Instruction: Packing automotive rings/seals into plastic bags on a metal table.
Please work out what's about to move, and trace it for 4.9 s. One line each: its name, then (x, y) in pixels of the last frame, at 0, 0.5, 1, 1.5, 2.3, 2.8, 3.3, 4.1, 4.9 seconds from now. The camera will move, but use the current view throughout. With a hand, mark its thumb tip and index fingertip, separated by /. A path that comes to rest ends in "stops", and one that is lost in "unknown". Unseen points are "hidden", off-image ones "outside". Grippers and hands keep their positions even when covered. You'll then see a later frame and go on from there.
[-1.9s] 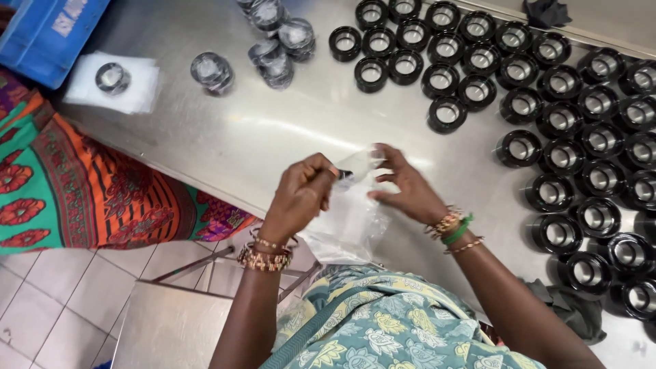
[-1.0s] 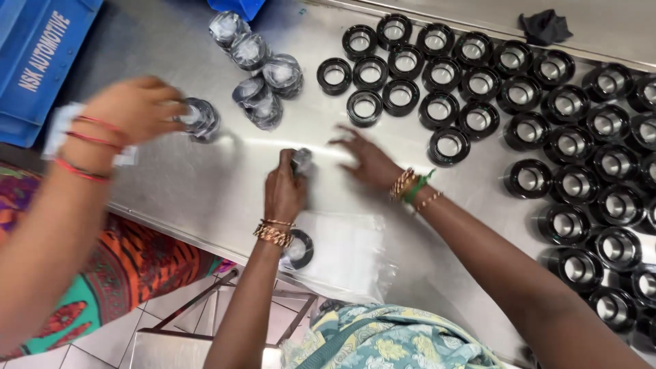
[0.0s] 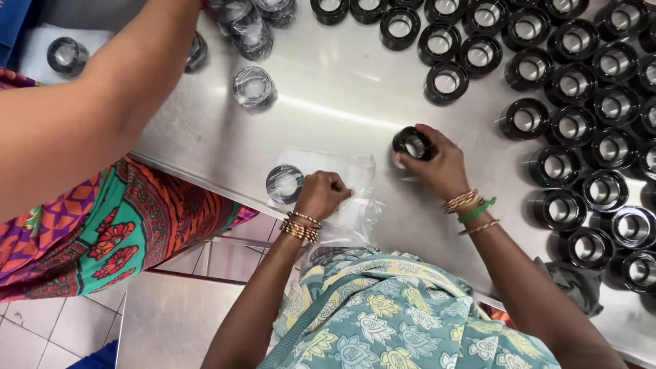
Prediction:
black ring seal: (412, 145) (387, 172) (363, 180) (370, 173) (360, 122) (315, 86) stops
black ring seal: (446, 83) (446, 83) (446, 83) (446, 83) (446, 83) (439, 114) (416, 146) (352, 174) (369, 157)
clear plastic bag: (351, 203) (360, 202) (356, 198) (383, 166) (360, 121) (315, 86) stops
clear plastic bag: hidden hidden hidden hidden hidden hidden (362, 206) (363, 172) (369, 157)
left hand: (352, 193)/(343, 194) (363, 186)/(354, 191) (342, 171)/(344, 178) (364, 168)/(363, 175) (351, 132)/(352, 113) (363, 219)/(358, 195) (362, 194)/(356, 196) (345, 166)/(339, 180) (375, 151)/(372, 150)
right hand: (398, 161)/(419, 126) (402, 162)/(380, 155) (365, 165)/(371, 169) (375, 190)/(392, 128) (383, 149)/(378, 120) (425, 135)/(443, 93) (402, 164)/(424, 130) (376, 177)/(388, 143) (368, 168)/(359, 151)

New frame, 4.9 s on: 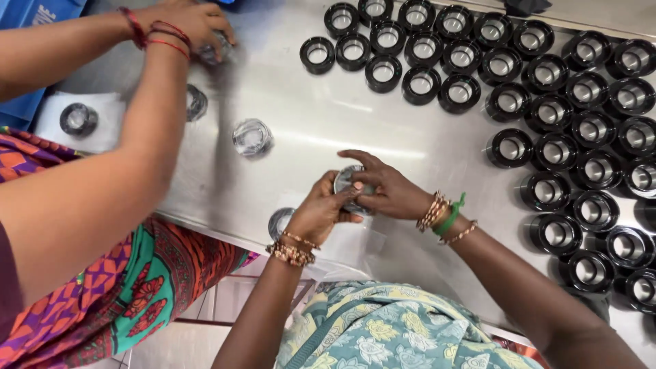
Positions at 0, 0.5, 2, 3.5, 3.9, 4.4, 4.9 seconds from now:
black ring seal: (352, 188) (301, 125) hidden hidden hidden hidden hidden
black ring seal: (383, 73) (377, 75) (351, 230) (380, 168) (357, 180) stops
black ring seal: (459, 92) (459, 92) (459, 92) (459, 92) (438, 96) (416, 196) (420, 191)
clear plastic bag: (352, 188) (301, 125) hidden hidden hidden hidden hidden
clear plastic bag: hidden hidden (339, 241) (380, 168) (361, 178) stops
left hand: (357, 182)/(355, 180) (347, 193)/(333, 167) (331, 210)/(326, 221) (378, 187)/(391, 166) (344, 247)/(343, 219) (349, 227)/(338, 231) (350, 223)/(349, 219)
right hand: (352, 198)/(343, 182) (362, 92)/(387, 53) (338, 216)/(353, 207) (440, 173)/(446, 150) (424, 116)/(435, 82) (409, 213)/(421, 171) (430, 186)/(425, 175)

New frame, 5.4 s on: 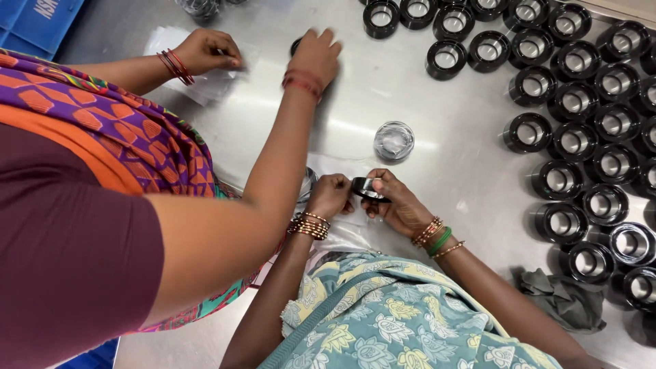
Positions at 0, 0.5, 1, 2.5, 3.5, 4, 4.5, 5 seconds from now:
black ring seal: (369, 189) (358, 188) (389, 193) (371, 128) stops
black ring seal: (528, 132) (528, 132) (528, 132) (427, 149) (361, 186) (347, 189) (344, 179) (353, 188)
clear plastic bag: (355, 210) (373, 187) (400, 171) (371, 127) stops
clear plastic bag: hidden hidden hidden hidden (341, 211) (337, 205) (319, 181) (311, 186)
left hand: (352, 181)/(352, 192) (356, 176)/(349, 184) (379, 174)/(388, 167) (335, 197)/(329, 196) (339, 197)/(337, 201) (321, 170)/(321, 180) (320, 169)/(317, 177) (305, 175)/(300, 172)
right hand: (381, 181)/(369, 180) (390, 186)/(403, 156) (399, 170)/(393, 157) (441, 144)/(417, 140) (368, 176)/(358, 181) (334, 183)/(355, 181) (327, 178)/(346, 160) (320, 204)/(337, 175)

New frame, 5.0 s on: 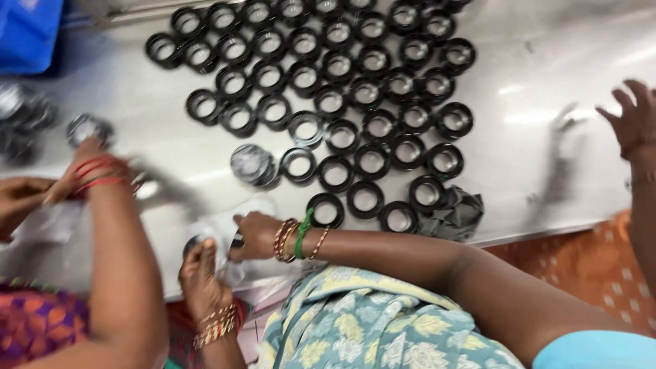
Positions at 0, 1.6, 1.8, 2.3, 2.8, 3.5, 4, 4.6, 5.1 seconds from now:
black ring seal: (251, 164) (251, 164) (251, 164) (251, 164) (251, 164) (251, 164) (156, 114) (68, 81) hidden
black ring seal: (237, 241) (273, 207) (273, 204) (249, 225) (249, 237) (229, 174) (146, 110) (78, 96) (78, 96)
black ring seal: (305, 127) (305, 127) (305, 127) (305, 127) (305, 127) (305, 127) (305, 127) (314, 132) (275, 104)
clear plastic bag: (223, 244) hidden (251, 213) (244, 221) (241, 241) (221, 176) (140, 110) (50, 73) hidden
right hand: (234, 259)/(242, 221) (264, 202)/(277, 203) (256, 211)/(275, 200) (263, 248)/(244, 193) (256, 212)/(245, 209) (322, 155)/(317, 152) (338, 148)/(335, 148) (278, 134)/(279, 114) (253, 123)/(264, 90)

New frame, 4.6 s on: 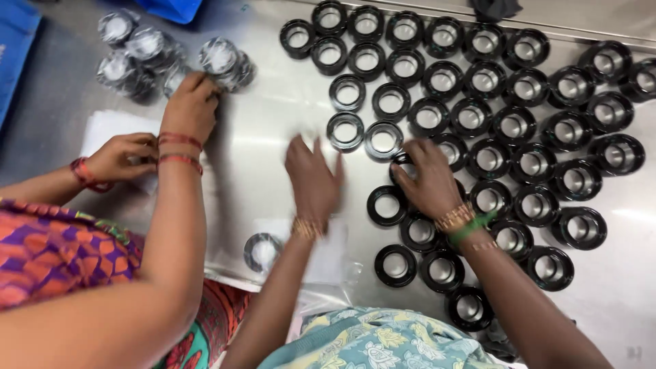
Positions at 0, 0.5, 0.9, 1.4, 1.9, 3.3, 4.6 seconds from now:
black ring seal: (408, 166) (378, 123) (370, 220) (340, 230) (315, 242) (321, 220) (321, 220)
black ring seal: (387, 205) (387, 205) (387, 205) (387, 205) (387, 205) (380, 206) (314, 256)
clear plastic bag: hidden hidden (339, 258) (330, 255) (326, 262) (323, 217) (323, 217)
left hand: (333, 152)/(309, 134) (321, 260)/(322, 257) (335, 248)/(326, 261) (319, 243)/(323, 246) (302, 248)/(307, 257) (339, 272)/(324, 244) (310, 243)/(307, 260)
right hand: (394, 168)/(400, 149) (365, 147)/(386, 118) (386, 225)/(359, 226) (340, 237)/(340, 235) (354, 246)/(356, 220) (378, 234)/(370, 189) (361, 227)/(364, 211)

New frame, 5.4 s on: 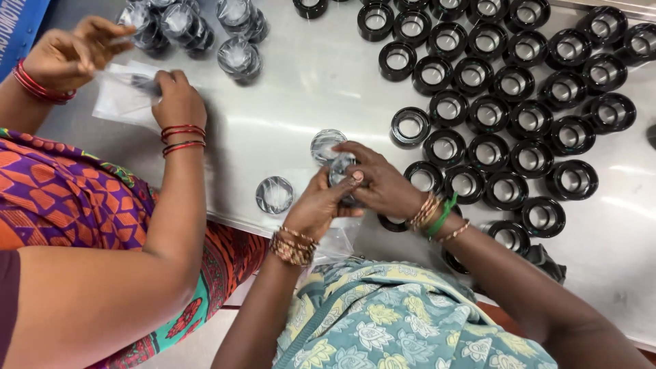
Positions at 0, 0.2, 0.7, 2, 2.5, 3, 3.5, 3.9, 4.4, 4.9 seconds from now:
black ring seal: (328, 146) (328, 146) (328, 146) (328, 146) (328, 146) (328, 146) (328, 146) (302, 91) outside outside
black ring seal: (346, 172) (331, 149) (320, 141) (320, 141) (320, 141) (320, 141) (279, 85) (281, 70) (278, 2) outside
black ring seal: (410, 127) (410, 127) (381, 155) (347, 188) (341, 192) (310, 135) (275, 82) (277, 68) outside outside
clear plastic bag: (328, 146) (328, 146) (328, 146) (328, 146) (328, 146) (328, 146) (328, 146) (303, 92) outside outside
clear plastic bag: (346, 172) (331, 149) (321, 142) (321, 142) (321, 142) hidden hidden hidden hidden hidden
clear plastic bag: hidden hidden (346, 207) (355, 185) (343, 189) (311, 135) (277, 84) (279, 71) (276, 1) outside
left hand: (351, 173)/(342, 166) (324, 159)/(328, 132) (349, 219)/(336, 202) (333, 186)/(333, 201) (322, 172)/(346, 176) (307, 158)/(308, 119) (290, 99)/(283, 77) (300, 83)/(264, 40) (305, 10)/outside outside
right hand: (346, 186)/(337, 171) (377, 163)/(374, 130) (375, 181)/(377, 136) (345, 205)/(345, 158) (345, 188)/(334, 178) (381, 152)/(376, 136) (381, 150)/(379, 139) (305, 124)/(319, 78) (312, 32)/outside (372, 44)/(379, 23)

